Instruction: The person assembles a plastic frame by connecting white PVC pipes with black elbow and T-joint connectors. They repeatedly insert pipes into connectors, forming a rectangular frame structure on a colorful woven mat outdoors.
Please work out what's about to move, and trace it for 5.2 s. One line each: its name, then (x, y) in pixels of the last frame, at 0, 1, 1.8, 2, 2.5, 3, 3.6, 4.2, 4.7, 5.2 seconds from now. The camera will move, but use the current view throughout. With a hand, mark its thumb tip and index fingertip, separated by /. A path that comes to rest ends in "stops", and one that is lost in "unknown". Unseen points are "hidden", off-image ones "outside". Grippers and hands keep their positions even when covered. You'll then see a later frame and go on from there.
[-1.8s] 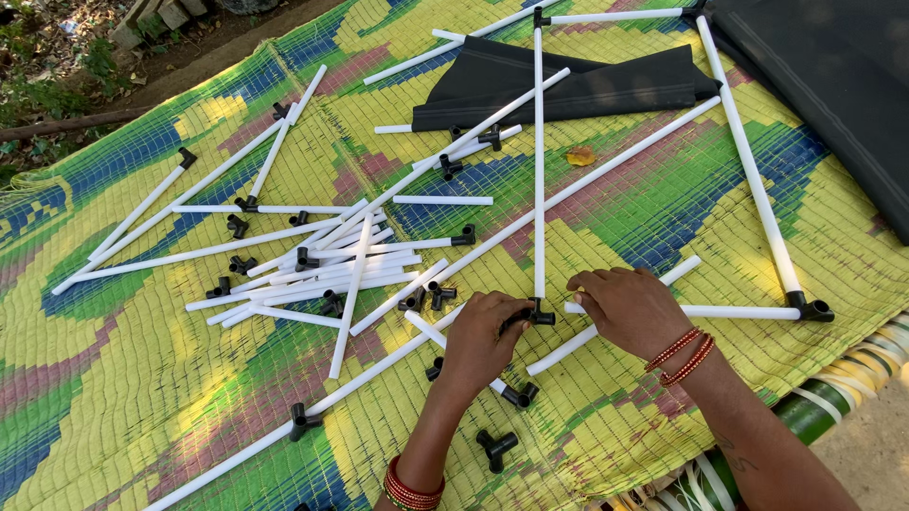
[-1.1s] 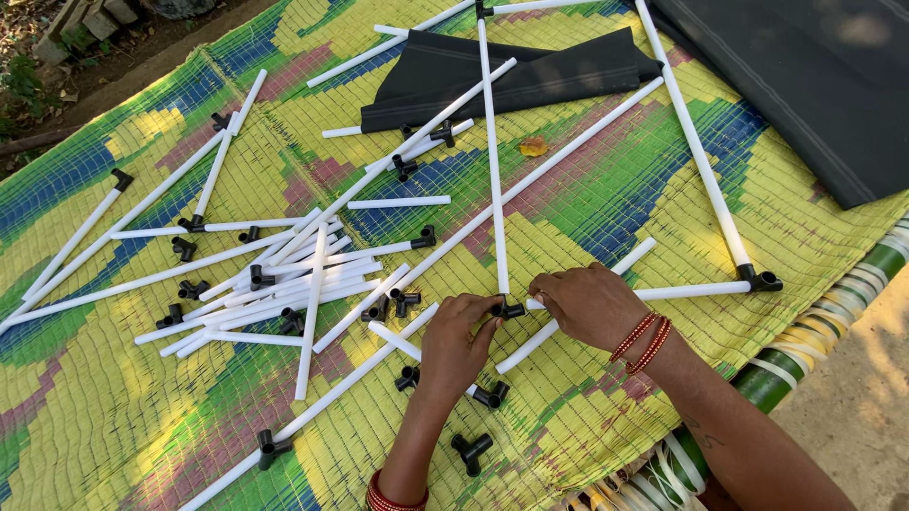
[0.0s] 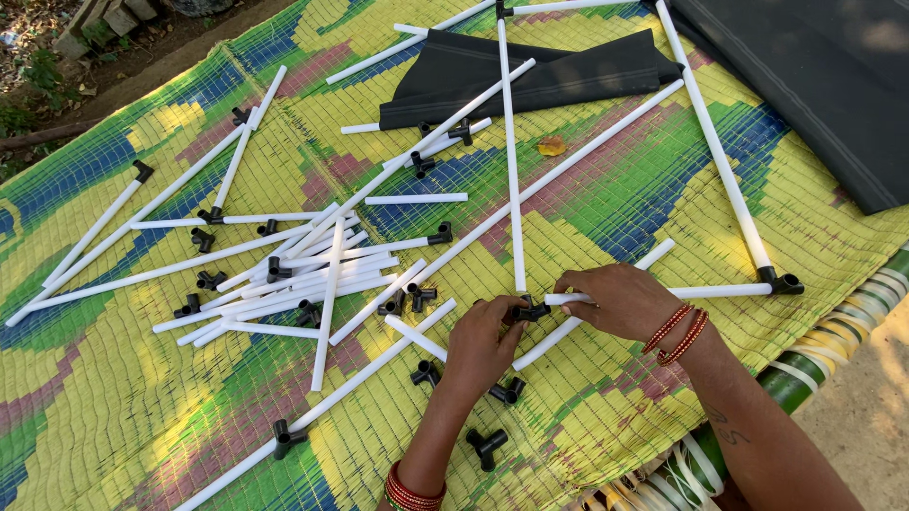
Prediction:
left hand: (524, 325)/(522, 304) (533, 316)/(532, 288) (534, 320)/(535, 292) (532, 323)/(533, 296) (537, 322)/(529, 297) (534, 323)/(514, 305) (537, 316)/(520, 304) (532, 317)/(506, 294) (535, 320)/(528, 298) (548, 323)/(542, 301)
right hand: (568, 310)/(567, 295) (567, 318)/(559, 303) (586, 319)/(574, 304) (579, 327)/(574, 313) (520, 256)/(536, 278) (513, 261)/(526, 280) (512, 266)/(527, 283) (514, 267)/(530, 286) (514, 268)/(530, 285) (523, 216)/(517, 218)

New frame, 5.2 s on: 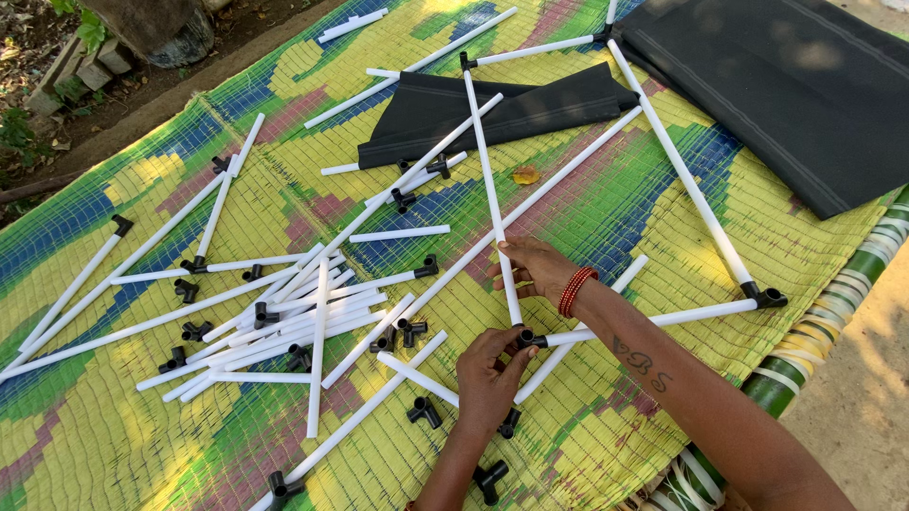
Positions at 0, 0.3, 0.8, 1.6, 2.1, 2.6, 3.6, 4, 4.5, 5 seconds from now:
black three-way connector: (528, 338) (539, 348) (539, 352) (527, 345) (523, 345) (530, 329) (528, 329) (519, 352) (508, 355) (515, 346)
short white pipe: (655, 321) (661, 324) (662, 323) (653, 312) (648, 315) (646, 322) (646, 322) (646, 322) (636, 318) (649, 314)
long white pipe: (491, 193) (497, 193) (493, 164) (477, 196) (473, 196) (476, 200) (485, 203) stops
long white pipe: (676, 160) (676, 160) (674, 145) (658, 150) (658, 159) stops
black three-way connector: (763, 297) (763, 297) (764, 292) (758, 273) (751, 288) stops
short white pipe with black end connectors: (535, 50) (535, 50) outside (502, 53) (511, 57) stops
left hand: (536, 350)/(528, 328) (545, 359)/(537, 338) (544, 364)/(525, 355) (539, 353)/(517, 359) (520, 343)/(510, 344) (525, 349)/(508, 346) (514, 346)/(503, 318) (526, 361)/(521, 343) (513, 369)/(508, 349) (520, 359)/(515, 341)
right hand: (502, 246)/(497, 248) (505, 242)/(490, 247) (501, 234)/(487, 239) (483, 257)/(481, 259) (477, 221)/(469, 227) (480, 228)/(475, 232) (530, 339)/(522, 321) (527, 350)/(525, 336) (550, 359)/(549, 342) (553, 348)/(549, 335)

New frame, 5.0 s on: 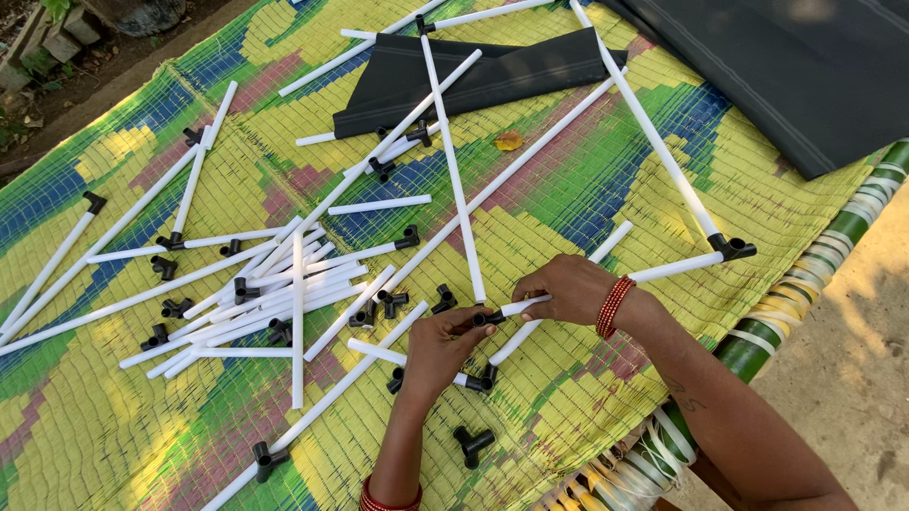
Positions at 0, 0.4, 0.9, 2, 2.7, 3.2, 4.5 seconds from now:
black three-way connector: (487, 318) (472, 316) (476, 317) (464, 334) (456, 367) (458, 365) (465, 352)
short white pipe: (618, 281) (606, 280) (605, 282) (590, 296) (584, 321) stops
long white pipe: (452, 165) (452, 165) (452, 165) (452, 165) (452, 165) (452, 165) (430, 184)
left hand: (491, 330)/(488, 313) (478, 324)/(476, 306) (484, 327)/(483, 307) (434, 314)/(416, 273) (413, 326)/(445, 271) (432, 331)/(473, 282) (445, 274)/(443, 260)
right hand: (524, 318)/(521, 305) (517, 317)/(515, 304) (516, 316)/(515, 302) (508, 336)/(515, 329) (493, 364)/(509, 362) (490, 366)/(510, 365) (450, 380)/(508, 363)

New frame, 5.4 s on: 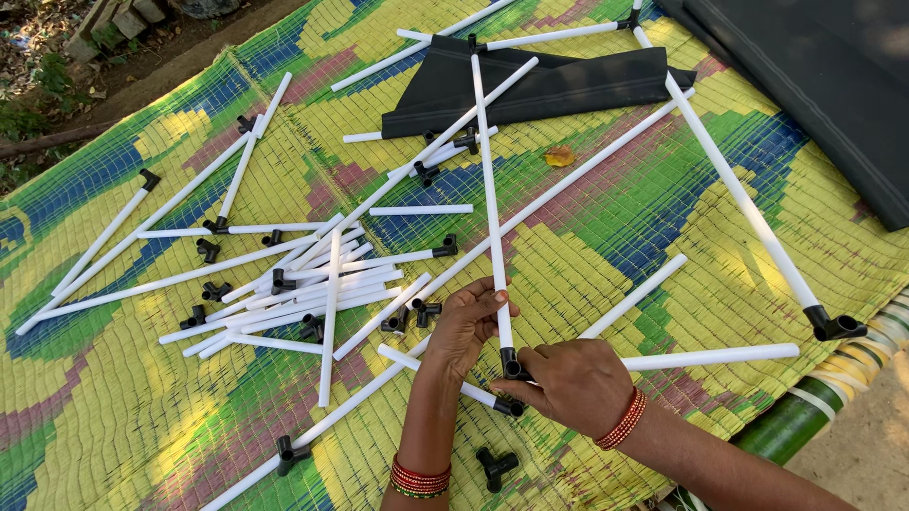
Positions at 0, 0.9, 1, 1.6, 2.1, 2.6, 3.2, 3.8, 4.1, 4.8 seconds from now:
black three-way connector: (513, 366) (524, 329) (524, 333) (523, 342) hidden hidden hidden (539, 330) (535, 342) (544, 355)
short white pipe: (665, 361) (658, 336) (668, 345) (656, 333) (669, 329) (660, 312) (659, 284) (628, 268) (623, 273) (674, 314)
long white pipe: (491, 199) (498, 178) (496, 180) (477, 185) (487, 189) (484, 188) (487, 202) (477, 196) stops
left hand: (505, 292)/(507, 282) (495, 209)/(520, 209) (495, 217)/(516, 216) (483, 231)/(499, 234) (502, 237)/(516, 244) (502, 242)/(518, 250) (496, 237)/(514, 243) (484, 231)/(500, 237) stops
right hand: (498, 387)/(539, 374) (507, 350)/(539, 340) (505, 353)/(539, 344) (507, 368)/(544, 358) (494, 358)/(517, 324) (514, 314)/(523, 301) (550, 345)/(553, 316) (534, 348)/(534, 321) (518, 355)/(538, 333) (524, 385)/(554, 352)

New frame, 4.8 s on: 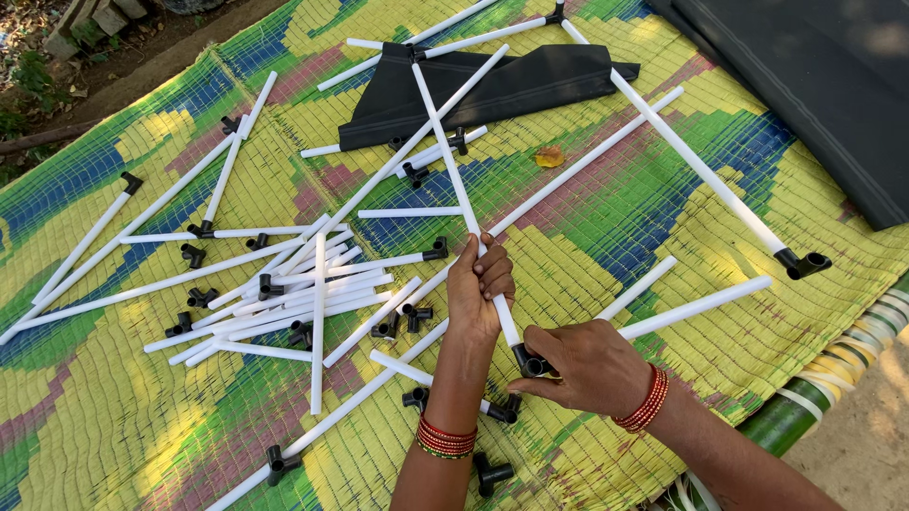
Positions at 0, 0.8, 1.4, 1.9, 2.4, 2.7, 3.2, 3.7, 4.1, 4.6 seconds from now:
black three-way connector: (533, 363) (528, 368) (529, 360) (530, 354) (525, 346) (513, 340) (525, 348) (494, 340) (468, 329) (465, 328)
short white pipe: (663, 319) (656, 331) (652, 327) (650, 328) (638, 317) (629, 319) (642, 319) (621, 314) (607, 304) (604, 300)
long white pipe: (463, 202) (468, 205) (465, 202) (458, 201) (454, 196) (457, 189) (477, 189) (477, 189) (461, 182) (459, 180)
long white pipe: (670, 136) (670, 136) (670, 136) (670, 136) (670, 136) (670, 136) (670, 136) (695, 133) stops
black three-way connector: (801, 264) (801, 264) (801, 264) (801, 264) (801, 264) (801, 264) (801, 264) (764, 271) stops
short white pipe with black end connectors: (484, 38) (484, 38) (484, 38) (484, 38) (484, 38) (484, 38) (484, 38) (484, 38) (503, 30) (503, 29)
left hand: (471, 235)/(485, 242) (477, 239)/(492, 246) (474, 238)/(488, 245) (473, 238)/(488, 247) (471, 241)/(487, 251) (468, 236)/(484, 233) (519, 270)/(505, 242) (615, 335)/(613, 306) (601, 313)/(609, 292) (598, 310)/(606, 288)
right hand: (514, 392)/(544, 358) (510, 394)/(545, 362) (509, 388)/(549, 362) (507, 363)/(546, 356) (506, 354)/(547, 356) (493, 368)/(527, 340) (739, 203)/(753, 214) (699, 225)/(691, 232) (693, 224)/(683, 228) (681, 223)/(671, 230)

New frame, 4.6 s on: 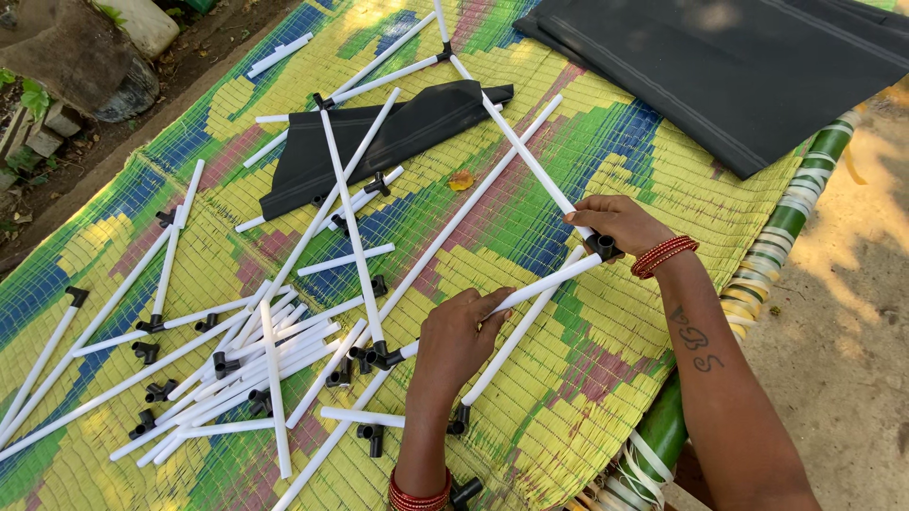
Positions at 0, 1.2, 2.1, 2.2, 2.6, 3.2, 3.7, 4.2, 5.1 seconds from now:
black three-way connector: (386, 356) (369, 359) (362, 359) (361, 365) (356, 383) (356, 383) (354, 384) (352, 380) (321, 367)
short white pipe: (503, 302) (478, 318) (470, 322) (468, 329) (459, 345) (457, 343) (453, 347) (455, 345) (441, 328)
long white pipe: (351, 223) (339, 223) (333, 222) (334, 224) (325, 233) (322, 231) (317, 241) (318, 239) (295, 236)
long white pipe: (518, 145) (500, 150) (495, 155) (497, 159) (480, 161) (471, 156) (472, 172) (477, 175) (465, 177)
black three-way connector: (604, 247) (575, 269) (560, 274) (559, 282) (541, 295) (535, 295) (534, 306) (537, 306) (524, 292)
short white pipe with black end connectors: (385, 80) (380, 76) (381, 74) (382, 75) (365, 72) (362, 78) (361, 83) (366, 83) (359, 91)
left hand: (506, 312)/(510, 291) (507, 320)/(496, 309) (513, 320)/(510, 305) (514, 323)/(510, 313) (524, 330)/(524, 323) (522, 326)/(520, 319) (519, 327)/(516, 324) (519, 335)/(513, 329) (293, 352)/(286, 326)
right hand: (571, 218)/(568, 225) (542, 254)/(533, 241) (533, 221)/(524, 231) (522, 236)/(521, 245) (510, 266)/(511, 260) (509, 274)/(509, 263) (509, 266)/(509, 266) (512, 263)/(513, 267) (526, 242)/(511, 239)

